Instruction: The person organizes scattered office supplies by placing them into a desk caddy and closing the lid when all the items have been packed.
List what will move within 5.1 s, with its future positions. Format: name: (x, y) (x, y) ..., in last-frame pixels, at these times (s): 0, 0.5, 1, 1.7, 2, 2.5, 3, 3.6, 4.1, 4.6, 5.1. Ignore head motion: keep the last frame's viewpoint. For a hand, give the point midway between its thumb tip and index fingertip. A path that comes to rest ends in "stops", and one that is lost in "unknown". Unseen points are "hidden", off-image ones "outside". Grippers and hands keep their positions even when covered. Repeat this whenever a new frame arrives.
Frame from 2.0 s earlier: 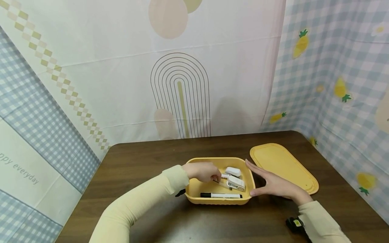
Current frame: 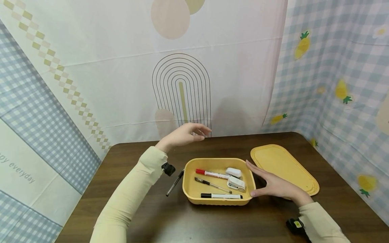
left hand: (209, 135) (191, 120) (180, 117) (177, 136) (176, 144) (175, 151) (176, 155) (181, 165) (184, 170) (185, 173) (183, 173)

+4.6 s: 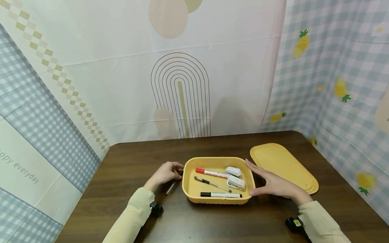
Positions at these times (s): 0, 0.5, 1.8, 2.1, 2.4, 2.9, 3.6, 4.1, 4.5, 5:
black gel pen with clear barrel: (174, 182) (172, 181) (164, 177) (161, 174) (158, 162) (157, 149) (172, 138) (192, 133) (206, 133) (213, 141)
left hand: (184, 172) (182, 173) (171, 170) (168, 166) (165, 154) (164, 141) (180, 132) (199, 127) (213, 129) (220, 137)

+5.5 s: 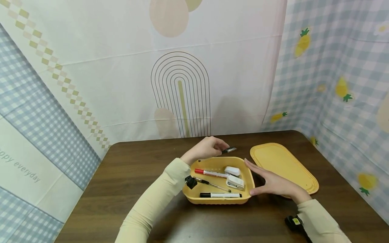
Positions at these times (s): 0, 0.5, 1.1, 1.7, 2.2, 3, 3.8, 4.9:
black gel pen with clear barrel: (218, 154) (220, 162) (221, 168) (218, 171) (214, 171) (210, 180) stops
left hand: (226, 150) (229, 159) (229, 165) (226, 168) (221, 167) (220, 165) (197, 150) (184, 175)

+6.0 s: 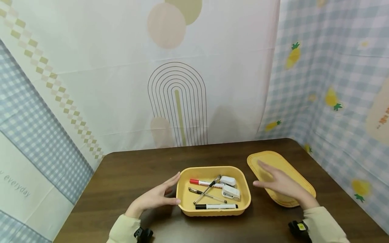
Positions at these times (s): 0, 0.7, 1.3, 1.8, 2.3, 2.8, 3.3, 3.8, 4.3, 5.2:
yellow plastic lid: (281, 178) (281, 178) (280, 177) (280, 178) (278, 178) (277, 178) (274, 176) (278, 165) (270, 162) (234, 186)
right hand: (258, 171) (292, 169) (291, 173) (291, 178) unknown

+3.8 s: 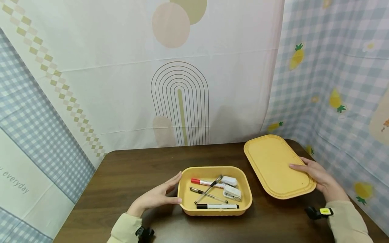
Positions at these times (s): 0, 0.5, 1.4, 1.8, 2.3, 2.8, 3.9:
yellow plastic lid: (280, 166) (272, 163) (236, 186) (230, 194) (230, 195) (224, 184) (213, 159)
left hand: (183, 186) (184, 184) (194, 155) (203, 167) (205, 173) (200, 165) (182, 151)
right hand: (291, 160) (283, 155) (247, 167) (240, 173) (239, 175) (242, 169) (245, 159)

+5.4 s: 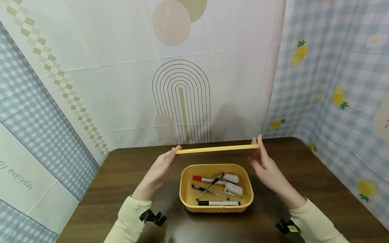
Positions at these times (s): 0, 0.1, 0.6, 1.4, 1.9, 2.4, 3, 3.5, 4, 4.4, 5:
yellow plastic lid: (217, 148) (217, 149) (220, 152) (219, 165) (218, 170) (218, 174) (218, 180) stops
left hand: (180, 148) (179, 147) (182, 149) (185, 162) (186, 167) (186, 171) (185, 178) (186, 181) (186, 182) (184, 184) (186, 181)
right hand: (254, 145) (253, 148) (257, 147) (249, 162) (247, 166) (248, 171) (248, 179) (247, 184) (247, 185) (248, 183) (248, 180)

